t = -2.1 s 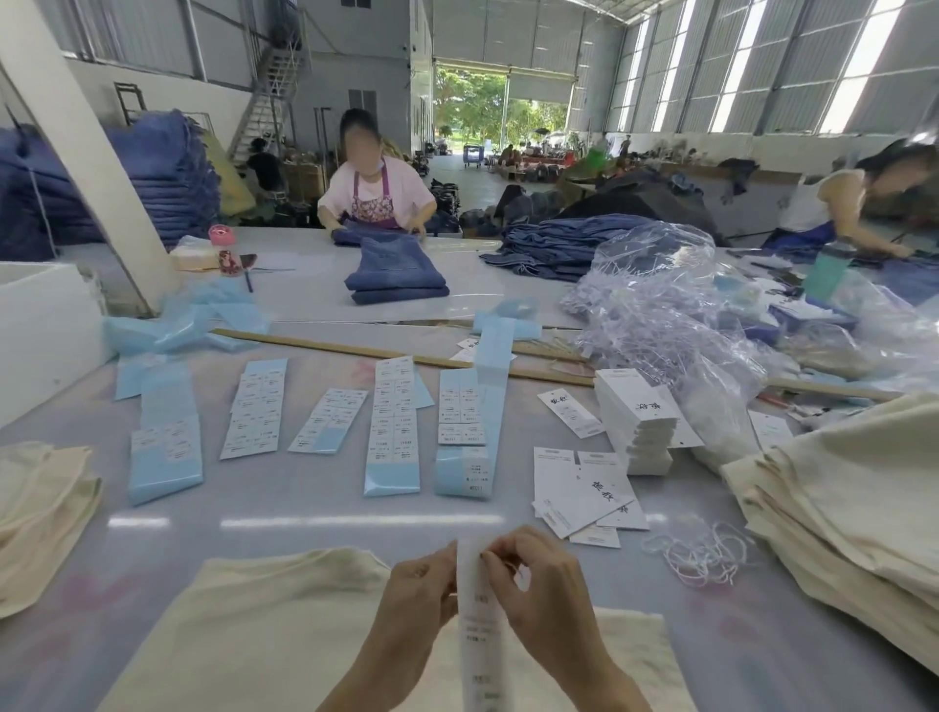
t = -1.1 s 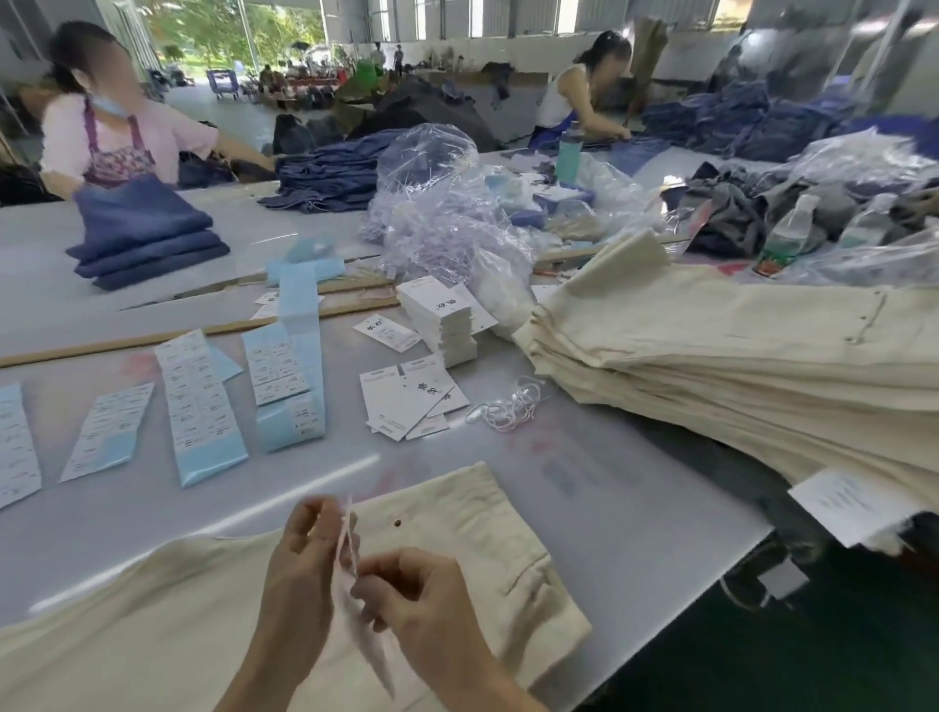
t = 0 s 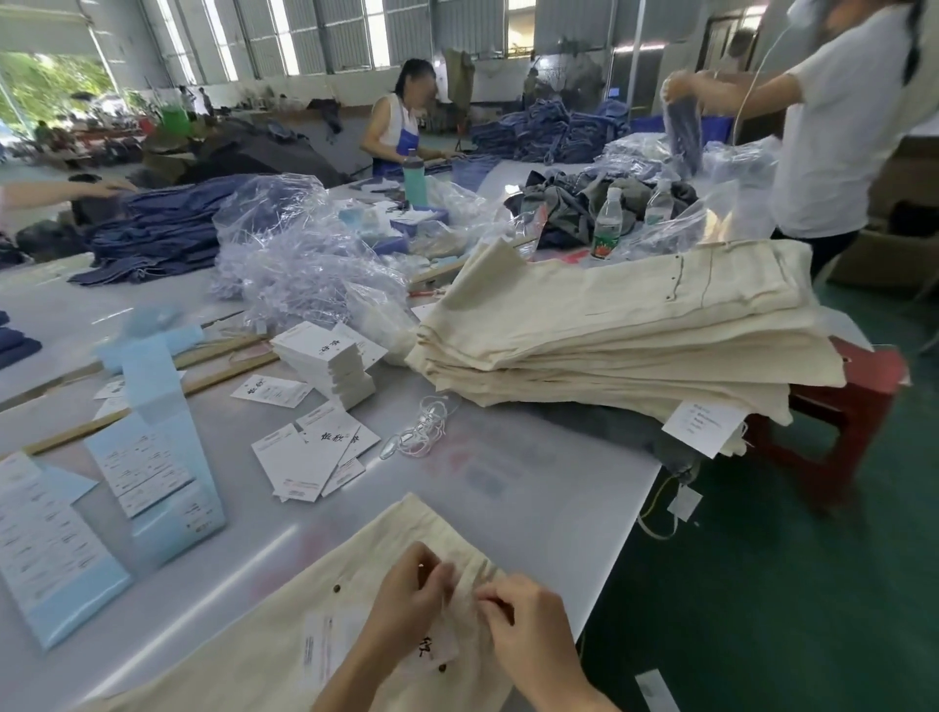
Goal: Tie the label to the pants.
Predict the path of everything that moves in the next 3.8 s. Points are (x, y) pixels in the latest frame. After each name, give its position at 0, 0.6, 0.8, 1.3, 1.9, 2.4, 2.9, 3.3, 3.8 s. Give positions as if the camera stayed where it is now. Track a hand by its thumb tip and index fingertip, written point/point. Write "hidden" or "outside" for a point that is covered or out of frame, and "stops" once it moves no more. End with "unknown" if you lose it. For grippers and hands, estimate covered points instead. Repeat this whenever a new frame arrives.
cream pants: (286, 653) (269, 649) (258, 658) (262, 665) stops
translucent printed hang tag: (359, 642) (336, 650) (329, 651) (361, 646) (370, 643) (362, 648) (358, 651) (363, 653) (366, 654)
left hand: (447, 563)/(437, 582) (454, 588)/(459, 590) (435, 579)/(444, 585) (428, 566)/(436, 573) (450, 565)/(452, 556) (448, 553)/(457, 560) stops
right hand: (472, 596)/(462, 586) (461, 591)/(481, 567) (475, 576)/(470, 559) (424, 574)/(408, 554) (463, 560)/(459, 555) (463, 562)/(461, 554) (456, 567)/(457, 560) (461, 559)/(461, 555) (462, 560)/(463, 556)

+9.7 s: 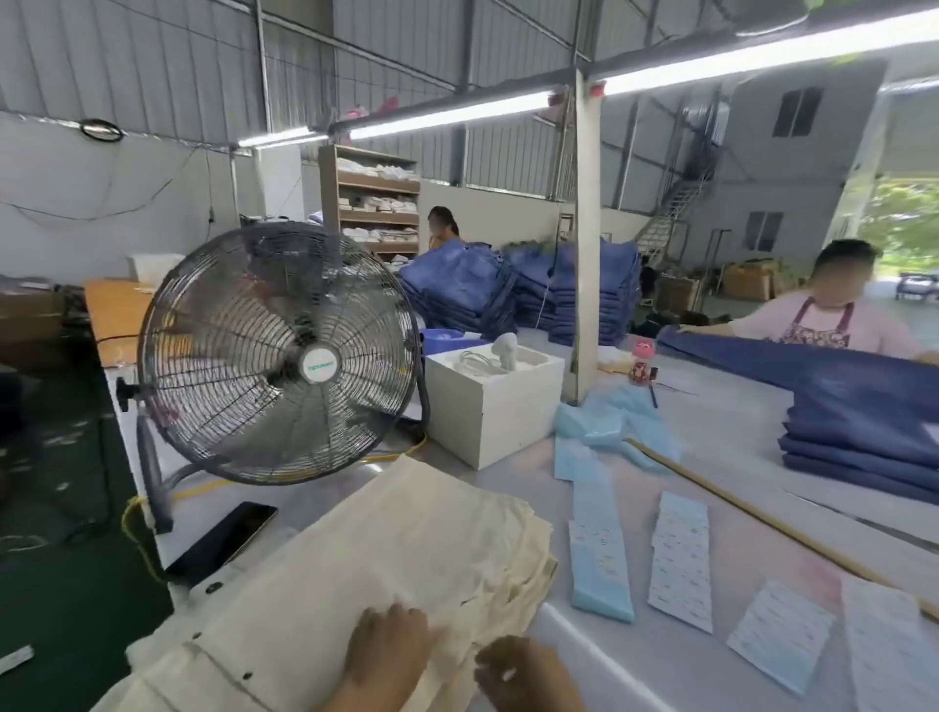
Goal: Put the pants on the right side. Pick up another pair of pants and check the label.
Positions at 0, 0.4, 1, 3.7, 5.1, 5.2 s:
cream pants: hidden (387, 539) (415, 468) hidden outside outside

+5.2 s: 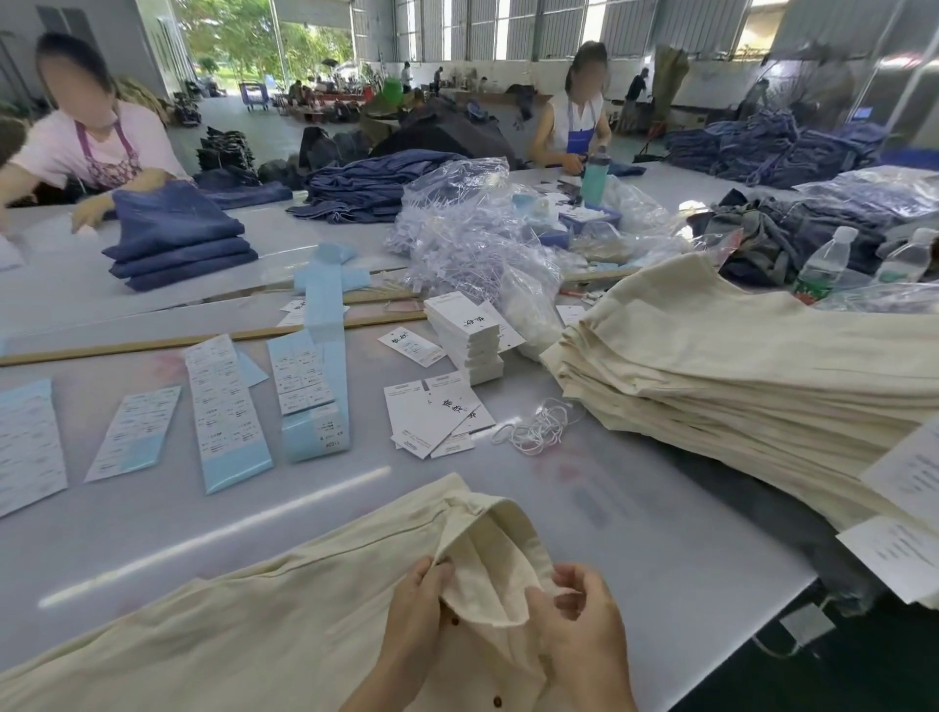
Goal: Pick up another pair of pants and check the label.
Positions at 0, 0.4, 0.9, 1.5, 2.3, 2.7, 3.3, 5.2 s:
left hand: (449, 569)/(467, 575) (455, 558)/(455, 578) (461, 596)/(451, 571) (479, 590)/(450, 568) (463, 612)/(455, 579) (480, 621)/(458, 580) (486, 598)/(460, 576) unknown
right hand: (527, 587)/(545, 568) (496, 607)/(474, 577) (508, 620)/(536, 571) (507, 606)/(495, 646) (465, 637)/(483, 600) (486, 618)/(483, 598) (537, 593)/(524, 611) unknown

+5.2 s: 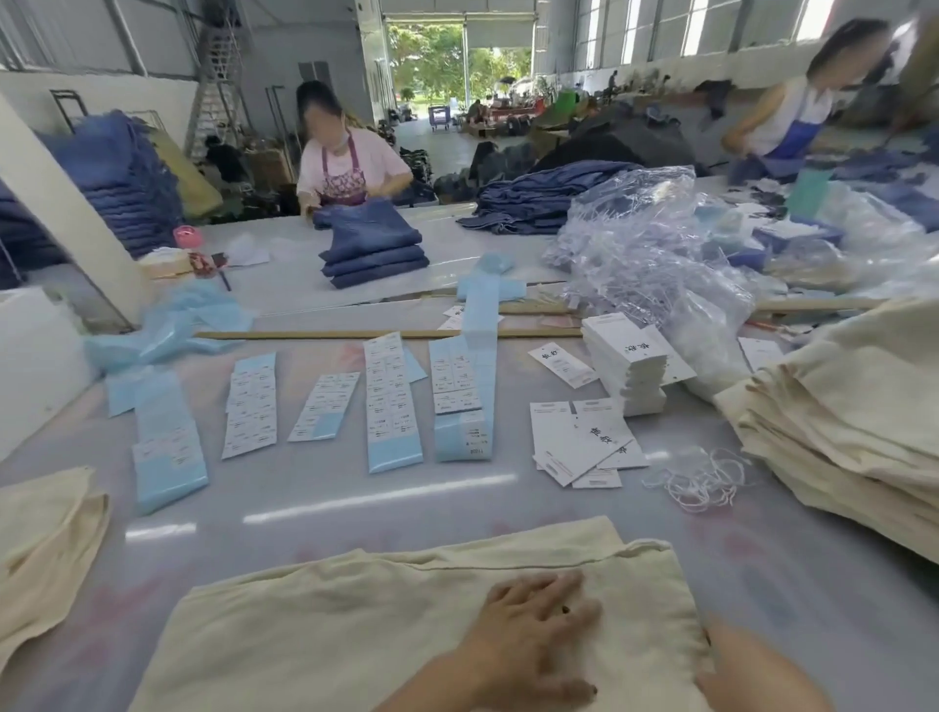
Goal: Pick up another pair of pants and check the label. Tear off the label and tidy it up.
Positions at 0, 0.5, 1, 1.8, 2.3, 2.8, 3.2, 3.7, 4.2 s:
cream pants: hidden (401, 607) (617, 495) stops
short blue sheet of stickers: (453, 374) (453, 374) (453, 374) (451, 371) (454, 374) (452, 367) (438, 367) (443, 375) (428, 382)
small white printed sticker: hidden hidden hidden hidden (465, 397) (461, 393) (458, 389) (452, 384) (531, 369)

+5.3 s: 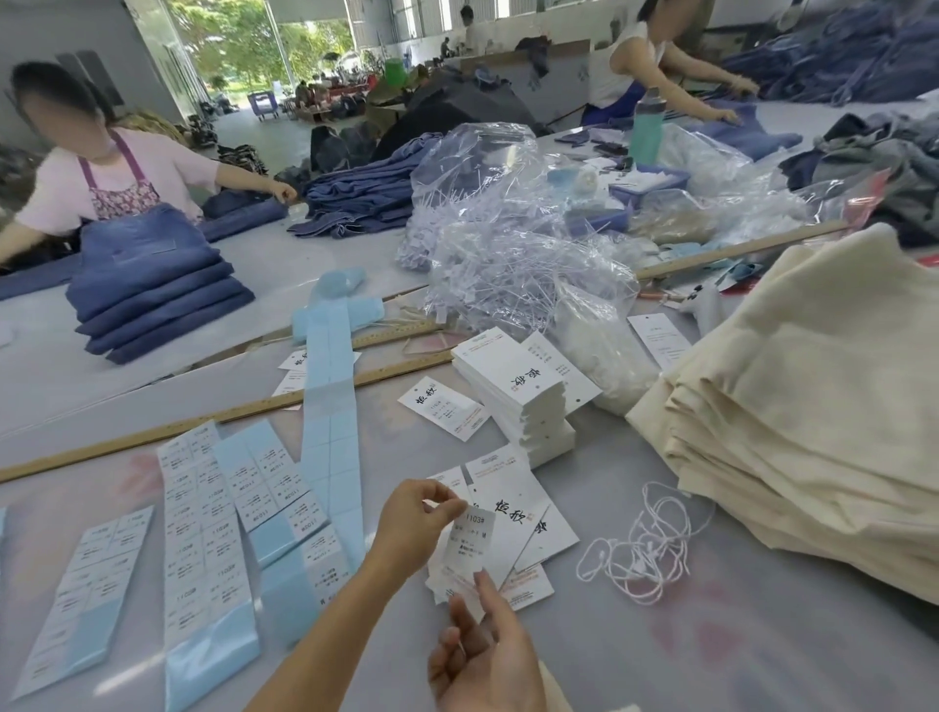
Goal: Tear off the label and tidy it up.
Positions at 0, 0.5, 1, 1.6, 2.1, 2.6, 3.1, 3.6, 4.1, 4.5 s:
small white printed sticker: (469, 540) (488, 542) (487, 545) (488, 559) (489, 558) (489, 557) (490, 556) (413, 550) (405, 605) (391, 623)
translucent hang tag with black characters: (494, 536) (494, 536) (494, 536) (498, 545) (505, 548) (493, 537) (493, 558) (412, 547) (406, 613) (390, 631)
white tag string: hidden hidden hidden hidden hidden (595, 549) (571, 521) (548, 510) (643, 521) (609, 501)
left hand: (462, 500)/(459, 508) (492, 510)/(487, 512) (492, 510)/(484, 492) (493, 543)/(489, 520) (533, 559)/(484, 519) (513, 564)/(470, 524) (486, 516)/(477, 532) (394, 515)/(397, 523) (392, 568)/(392, 588) (378, 579)/(380, 596)
right hand: (470, 567)/(454, 589) (478, 567)/(447, 587) (484, 573)/(456, 582) (473, 602)/(451, 608) (641, 545)/(631, 540) (586, 536)/(583, 534) (557, 521)/(545, 498) (538, 506)/(549, 532) (648, 478)/(646, 478) (606, 494)/(600, 498)

